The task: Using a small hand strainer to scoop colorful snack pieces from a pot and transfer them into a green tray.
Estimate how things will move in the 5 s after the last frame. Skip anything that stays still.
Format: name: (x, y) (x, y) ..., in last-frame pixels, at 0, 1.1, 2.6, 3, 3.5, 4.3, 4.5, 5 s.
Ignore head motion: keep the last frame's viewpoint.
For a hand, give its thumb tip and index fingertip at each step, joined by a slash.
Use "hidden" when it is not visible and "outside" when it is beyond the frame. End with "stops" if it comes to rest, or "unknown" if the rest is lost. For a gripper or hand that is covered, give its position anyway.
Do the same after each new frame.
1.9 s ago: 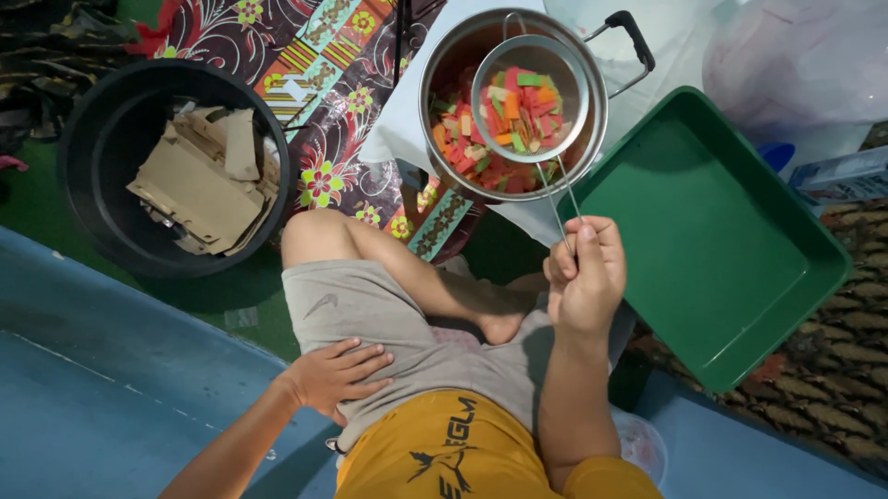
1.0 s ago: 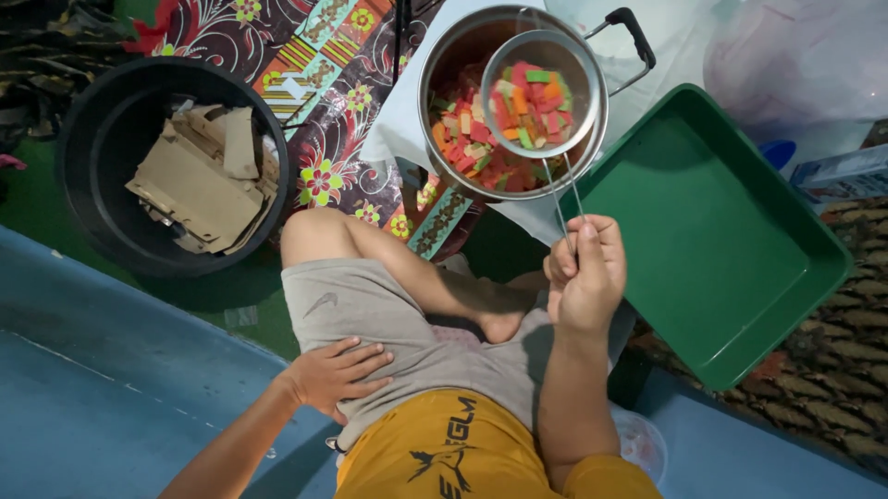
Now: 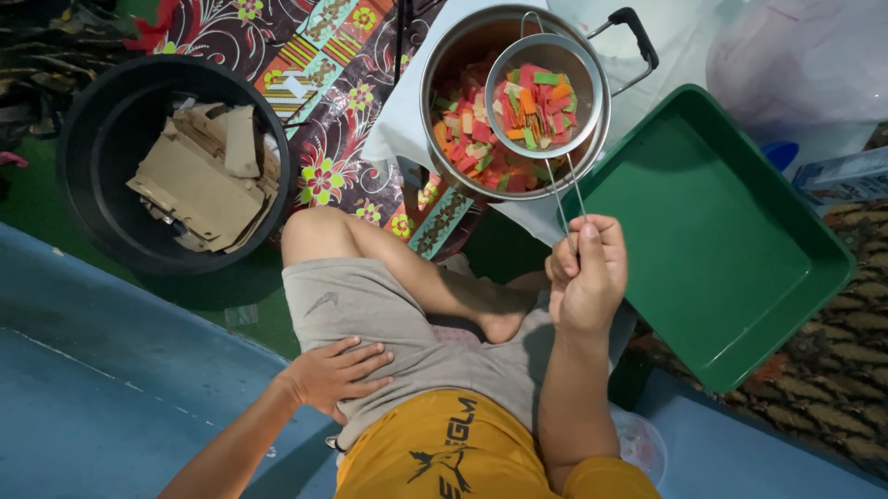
small metal hand strainer: (547, 101) (539, 103) (540, 102) (537, 104) (539, 105) (549, 92) (544, 95) (548, 72)
left hand: (346, 434)/(391, 378) (348, 435)/(392, 377) (347, 434)/(392, 377) (348, 433)/(391, 377) (349, 433)/(392, 377) (351, 435)/(393, 375) (354, 432)/(397, 371) (360, 422)/(404, 362)
right hand: (589, 225)/(575, 230) (587, 223)/(572, 228) (588, 225)/(573, 231) (590, 227)/(575, 231) (591, 227)/(575, 233) (595, 216)/(581, 225) (598, 211)/(583, 222) (601, 205)/(578, 179)

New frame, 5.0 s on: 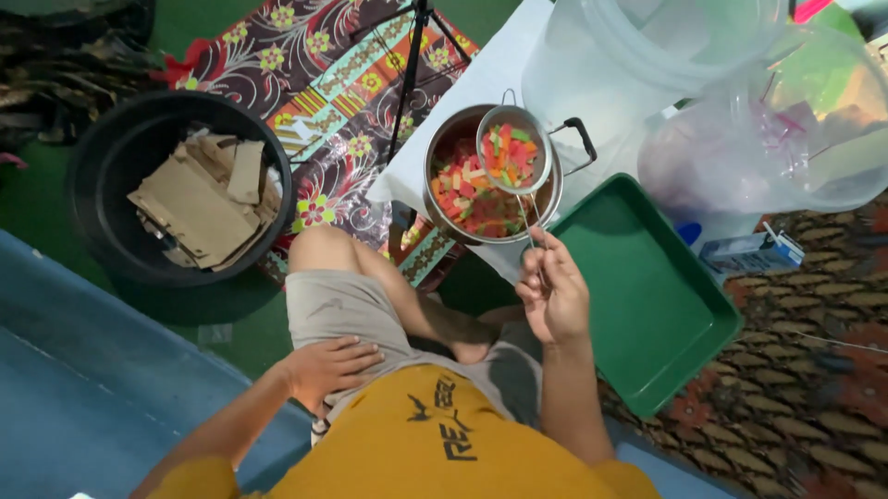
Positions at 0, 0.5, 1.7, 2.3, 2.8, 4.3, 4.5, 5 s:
small metal hand strainer: (515, 155) (515, 176) (521, 202) (505, 242) (508, 221) (497, 185) stops
left hand: (333, 431)/(380, 376) (345, 358)/(356, 298) (434, 315)/(414, 304) (447, 328)/(434, 325) (440, 322)/(438, 321) (455, 363)/(438, 356) (448, 336)/(433, 330) (439, 344)/(425, 321)
right hand: (547, 252)/(533, 233) (553, 251)/(541, 226) (544, 272)/(532, 252) (522, 275)/(512, 264) (527, 278)/(514, 264) (533, 273)/(518, 259) stops

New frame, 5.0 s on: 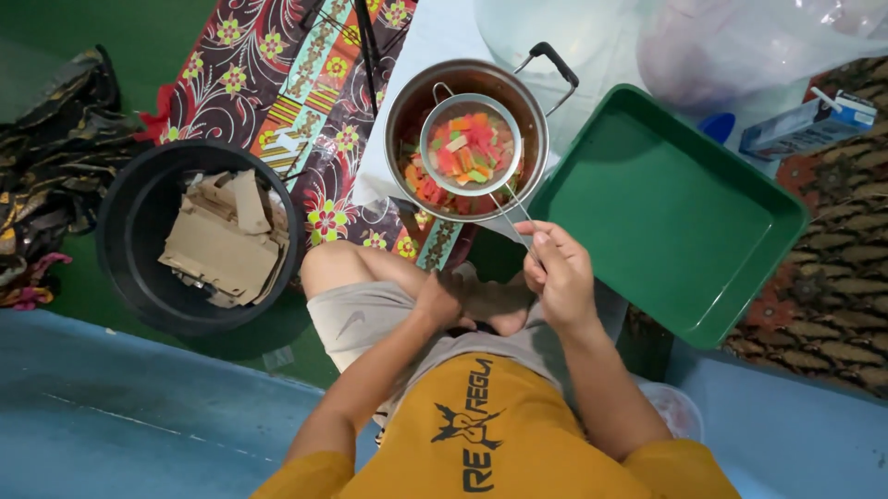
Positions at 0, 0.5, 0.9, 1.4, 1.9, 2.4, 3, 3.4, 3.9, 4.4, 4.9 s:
left hand: (476, 321)/(456, 300) (474, 326)/(465, 286) (476, 325)/(466, 284) stops

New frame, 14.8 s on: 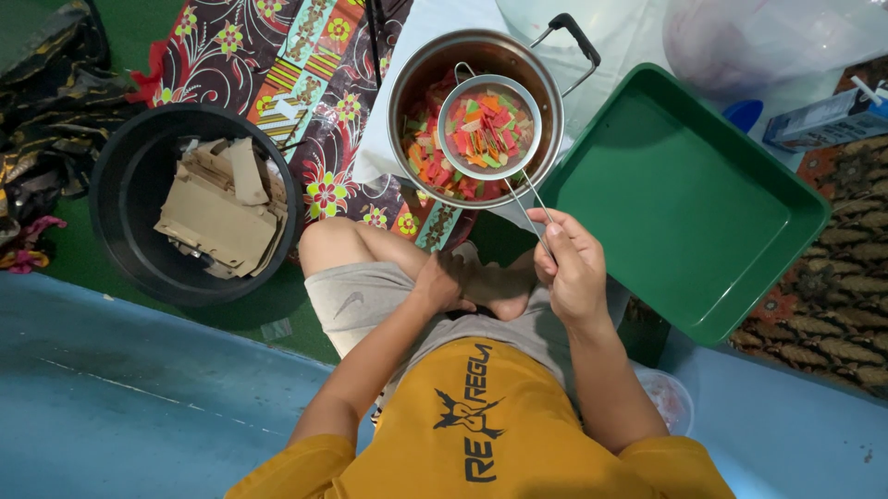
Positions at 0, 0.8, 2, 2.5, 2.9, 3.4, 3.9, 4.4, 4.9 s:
left hand: (476, 310)/(466, 266) (475, 308)/(462, 268) (477, 309)/(461, 270) (476, 309)/(463, 270) (477, 308)/(466, 267) (477, 309)/(463, 273) (477, 309)/(462, 273) (478, 308)/(457, 282) (478, 311)/(465, 269)

